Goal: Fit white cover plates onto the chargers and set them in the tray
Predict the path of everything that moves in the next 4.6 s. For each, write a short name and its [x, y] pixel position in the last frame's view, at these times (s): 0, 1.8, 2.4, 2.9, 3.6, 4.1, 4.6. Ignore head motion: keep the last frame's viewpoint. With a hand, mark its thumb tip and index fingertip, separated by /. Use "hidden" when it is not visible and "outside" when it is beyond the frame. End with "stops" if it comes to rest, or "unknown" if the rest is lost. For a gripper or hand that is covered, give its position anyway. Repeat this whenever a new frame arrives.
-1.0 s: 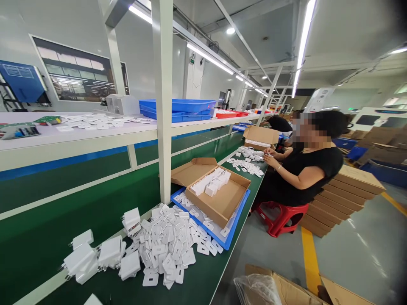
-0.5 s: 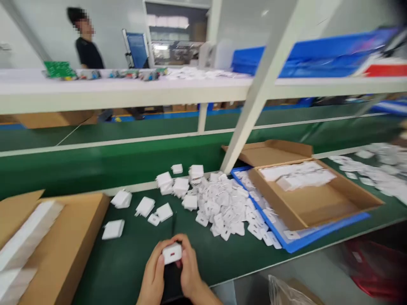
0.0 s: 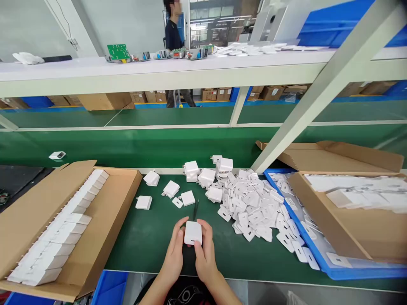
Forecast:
white charger: [188, 198] [188, 198] [188, 198] [192, 200] [183, 229] [173, 227] [171, 238]
white cover plate: [224, 213] [224, 213] [223, 213] [212, 222] [206, 227] hidden hidden
black tweezers: [195, 210] [195, 210] [195, 210] [195, 210] [195, 210] [195, 210] [206, 208]
left hand: [180, 230]/[189, 222] [148, 207]/[144, 195] [171, 206]/[174, 197] [191, 206]/[194, 194] [174, 234]/[187, 220] [175, 226]/[175, 223] [170, 240]/[174, 231]
right hand: [196, 238]/[197, 223] [281, 246]/[214, 245] [220, 215]/[220, 207] [214, 232]/[208, 224] [207, 232]/[204, 221] [211, 219]/[200, 211] [198, 212]/[194, 211]

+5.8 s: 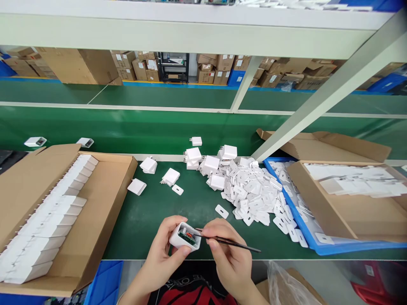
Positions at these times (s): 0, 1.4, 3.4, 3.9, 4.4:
black tweezers: [228, 241] [233, 237] [198, 201] stops
white charger: [85, 142] [85, 142] hidden hidden [161, 160]
white charger: [35, 141] [35, 141] [35, 141] [110, 131] [144, 163]
right hand: [209, 240]/[204, 236] [219, 235]/[211, 235] [163, 135]/[167, 131] [144, 149]/[146, 145] [161, 167]/[161, 157]

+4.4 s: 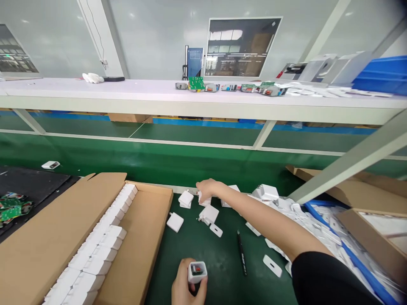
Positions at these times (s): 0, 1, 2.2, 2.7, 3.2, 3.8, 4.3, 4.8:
white charger: hidden [265, 295] [257, 278] [254, 275] [252, 277] [244, 278] [135, 220] [122, 213]
white cover plate: [272, 265] [291, 282] [258, 285] [255, 280] [255, 283] hidden hidden hidden
right hand: [200, 203]/[199, 192] [295, 289]/[287, 275] [261, 279]/[249, 267] [265, 270]/[249, 268] [257, 272]/[246, 267] [245, 291]/[234, 263] [253, 266]/[246, 253] [280, 266]/[281, 246]

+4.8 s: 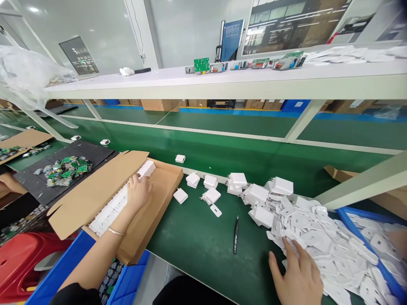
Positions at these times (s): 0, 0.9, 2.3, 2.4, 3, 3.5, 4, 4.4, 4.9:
white charger: [212, 196] [218, 203] [228, 245] [228, 246] [228, 241] [223, 239] [153, 178] [145, 177] hidden
white cover plate: hidden [255, 252] [230, 249] [230, 250] [228, 250] [224, 250] hidden hidden hidden
left hand: [152, 183]/[148, 180] [217, 206]/[216, 196] [224, 242]/[239, 241] [223, 242]/[237, 239] [224, 242]/[235, 238] [215, 232]/[221, 216] [158, 181]/[154, 175] [156, 182]/[151, 176] [215, 201]/[214, 191]
right hand: [271, 253]/[281, 239] [254, 250]/[252, 243] [232, 244]/[238, 236] [229, 244]/[232, 229] [230, 244]/[228, 233] [230, 245]/[225, 223] [253, 297]/[245, 277] outside/[237, 293] [249, 293]/[246, 288]

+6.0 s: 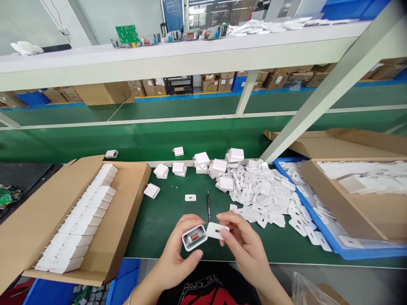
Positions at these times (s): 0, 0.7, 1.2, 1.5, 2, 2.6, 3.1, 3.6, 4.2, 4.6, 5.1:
black tweezers: [209, 207] [209, 207] [208, 211] [224, 195] [254, 241] [257, 252] [259, 245] [222, 224] [200, 196] stops
white charger: [195, 237] [185, 221] [188, 222] [195, 226] [209, 230] [211, 229] [212, 229] [202, 223] [194, 218] [204, 221] [205, 222]
white cover plate: [218, 230] [213, 212] [222, 209] [227, 206] [227, 206] [227, 206] [227, 206] [227, 207] [227, 208] [209, 213] [205, 226]
left hand: [199, 250]/[202, 226] [181, 225]/[189, 215] [189, 229]/[191, 216] [196, 234]/[200, 221] [208, 236]/[212, 222] [209, 235]/[213, 222] [209, 235]/[214, 221] [203, 229]/[203, 219] [194, 220]/[195, 215] [198, 217]/[205, 217] [201, 221]/[207, 216]
right hand: [223, 229]/[216, 221] [219, 207]/[215, 210] [212, 206]/[207, 213] [224, 200]/[220, 194] [246, 241]/[235, 230] [228, 245]/[228, 237] [230, 238]/[229, 234] [216, 217]/[210, 216] [225, 205]/[227, 205] [219, 215]/[208, 209] [213, 229]/[202, 217]

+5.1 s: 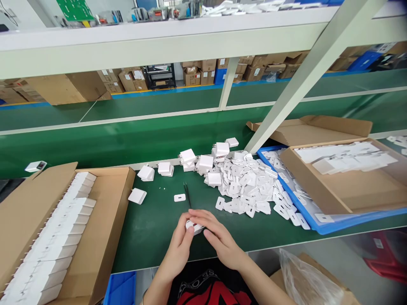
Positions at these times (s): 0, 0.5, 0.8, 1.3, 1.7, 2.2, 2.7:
white charger: [194, 226] [197, 227] [204, 221] [203, 222] [202, 222] [201, 227] [197, 227]
white cover plate: [196, 227] [197, 228] [205, 225] [204, 227] [203, 230] [201, 235] [198, 237]
left hand: [191, 222]/[197, 216] [196, 224]/[203, 217] [199, 224]/[204, 211] [196, 227]/[203, 216] [198, 224]/[208, 218] [196, 231]/[204, 220] [182, 221]/[192, 208]
right hand: [204, 230]/[192, 219] [203, 216]/[197, 221] [210, 220]/[203, 214] [207, 223]/[201, 215] [204, 225]/[200, 216] [206, 231]/[200, 218] [206, 230]/[195, 216]

